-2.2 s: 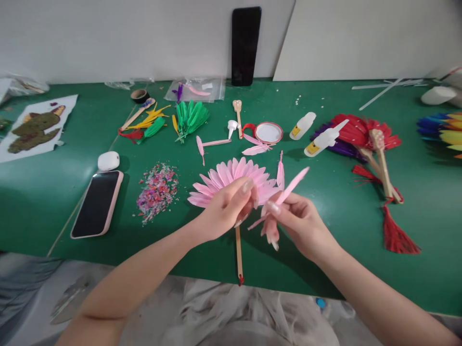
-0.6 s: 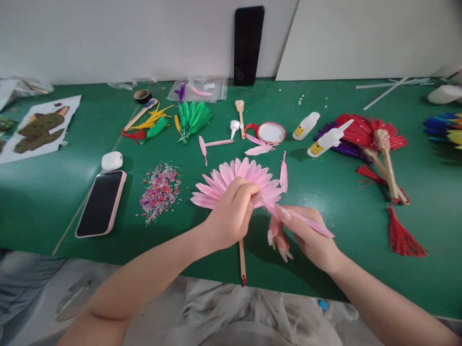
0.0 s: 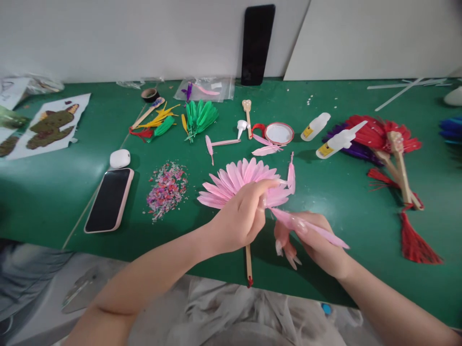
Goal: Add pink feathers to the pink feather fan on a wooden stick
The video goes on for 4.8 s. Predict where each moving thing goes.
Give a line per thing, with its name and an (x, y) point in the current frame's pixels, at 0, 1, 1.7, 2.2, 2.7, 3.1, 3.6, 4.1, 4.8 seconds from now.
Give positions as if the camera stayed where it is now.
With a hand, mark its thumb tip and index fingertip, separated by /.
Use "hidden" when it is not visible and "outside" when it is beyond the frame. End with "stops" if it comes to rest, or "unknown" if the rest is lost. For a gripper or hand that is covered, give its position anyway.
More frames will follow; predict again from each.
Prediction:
long pink feather: (306, 227) (319, 229) (313, 234) (312, 236) (314, 243) (312, 244) (311, 242) (309, 239) (325, 230)
left hand: (264, 205)/(283, 185) (272, 206)/(272, 208) (276, 212)/(274, 212) (268, 208)/(275, 213) (276, 210)/(277, 212) (276, 213)/(278, 212) (267, 208)/(275, 212) (265, 204)/(280, 190) (277, 210)/(281, 208)
right hand: (290, 223)/(282, 249) (298, 209)/(291, 258) (292, 211)/(282, 256) (295, 215)/(279, 251) (294, 219)/(279, 250) (293, 222)/(279, 248) (291, 222)/(278, 247) (288, 221)/(277, 243) (326, 208)/(281, 238)

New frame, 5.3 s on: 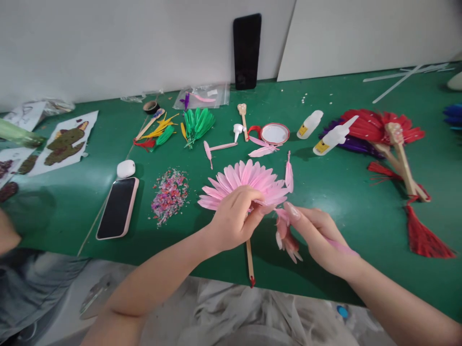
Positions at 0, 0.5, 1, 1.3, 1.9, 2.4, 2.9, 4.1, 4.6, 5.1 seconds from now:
long pink feather: (315, 232) (308, 227) (304, 226) (302, 222) (301, 221) (300, 221) (303, 225) (301, 238) stops
left hand: (266, 206)/(266, 205) (260, 203)/(263, 207) (256, 204)/(264, 207) (270, 209)/(265, 207) (260, 202)/(263, 207) (267, 206)/(264, 205) (258, 203)/(263, 208) (270, 207)/(264, 208) (268, 206)/(263, 210) (266, 205)/(263, 210)
right hand: (284, 209)/(284, 243) (281, 209)/(284, 249) (282, 208)/(287, 250) (282, 210)/(292, 253) (281, 209)/(296, 248) (281, 211)/(296, 249) (281, 207)/(292, 251) (279, 216)/(279, 236) stops

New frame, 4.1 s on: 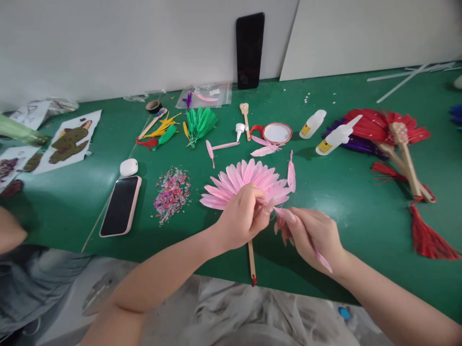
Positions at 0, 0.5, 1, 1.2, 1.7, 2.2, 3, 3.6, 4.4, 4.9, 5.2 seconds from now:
long pink feather: (303, 236) (302, 237) (304, 237) (303, 237) (301, 238) (303, 239) (307, 238) (298, 234) (302, 235) (301, 232) (299, 225)
left hand: (272, 206)/(266, 207) (271, 205)/(265, 208) (269, 204)/(266, 208) (269, 204)/(266, 208) (262, 203)/(262, 213) (264, 203)/(260, 208) (260, 199)/(257, 208) (268, 203)/(260, 206) (266, 204)/(259, 206) (259, 196)/(257, 207) (266, 199)/(261, 204)
right hand: (281, 215)/(281, 235) (284, 214)/(281, 235) (286, 214)/(281, 233) (285, 215)/(281, 232) (282, 217)/(278, 234) (286, 217)/(281, 235) (288, 218)/(280, 234) (281, 215)/(276, 222) (283, 217)/(275, 221) (285, 216)/(275, 218) (285, 213)/(275, 212)

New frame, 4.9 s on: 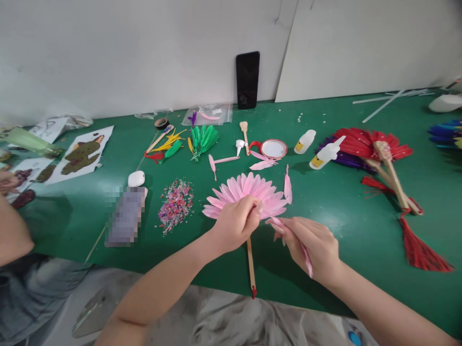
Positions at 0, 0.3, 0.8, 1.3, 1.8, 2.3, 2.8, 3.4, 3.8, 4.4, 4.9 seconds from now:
long pink feather: (295, 240) (293, 234) (298, 235) (295, 233) (295, 234) (293, 234) (292, 234) (303, 230) (304, 230) (299, 233) (297, 231)
left hand: (258, 207)/(256, 217) (264, 210)/(260, 215) (260, 206)/(254, 218) (263, 211)/(256, 218) (257, 206)/(253, 218) (264, 210)/(260, 217) (260, 204)/(254, 219) (260, 206)/(267, 214) (261, 209)/(262, 213) (253, 206)/(254, 216) (259, 206)/(257, 217)
right hand: (281, 226)/(272, 227) (281, 223)/(272, 222) (281, 224)/(272, 225) (283, 222)/(273, 222) (282, 223)/(272, 221) (281, 225)/(271, 219) (280, 226)/(269, 220) (294, 211)/(278, 238) (280, 214)/(281, 241) (275, 218)/(280, 245) (278, 212)/(280, 236)

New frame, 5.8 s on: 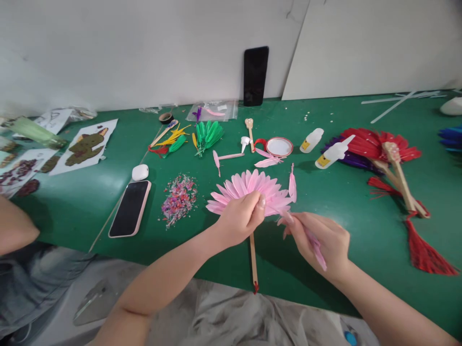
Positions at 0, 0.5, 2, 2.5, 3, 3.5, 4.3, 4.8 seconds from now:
left hand: (263, 201)/(259, 214) (270, 205)/(260, 210) (264, 201)/(262, 209) (263, 200)/(260, 211) (263, 202)/(260, 211) (266, 202)/(260, 210) (259, 197)/(259, 210) (272, 199)/(264, 204)

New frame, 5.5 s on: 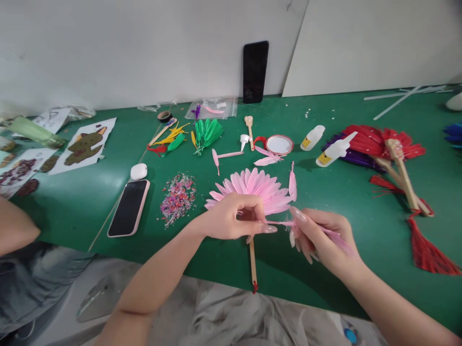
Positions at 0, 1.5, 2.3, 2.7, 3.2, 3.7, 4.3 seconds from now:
long pink feather: (311, 229) (319, 221) (323, 231) (323, 239) (322, 224) (318, 237) (310, 243)
left hand: (271, 231)/(258, 228) (227, 192)/(227, 196) (283, 224)/(275, 226) (278, 210)/(277, 220) (277, 208)/(278, 211) stops
right hand: (293, 215)/(299, 244) (294, 202)/(308, 242) (287, 205)/(293, 243) (285, 210)/(290, 244) (304, 204)/(291, 239) (287, 217)/(286, 242) (283, 223)/(283, 238)

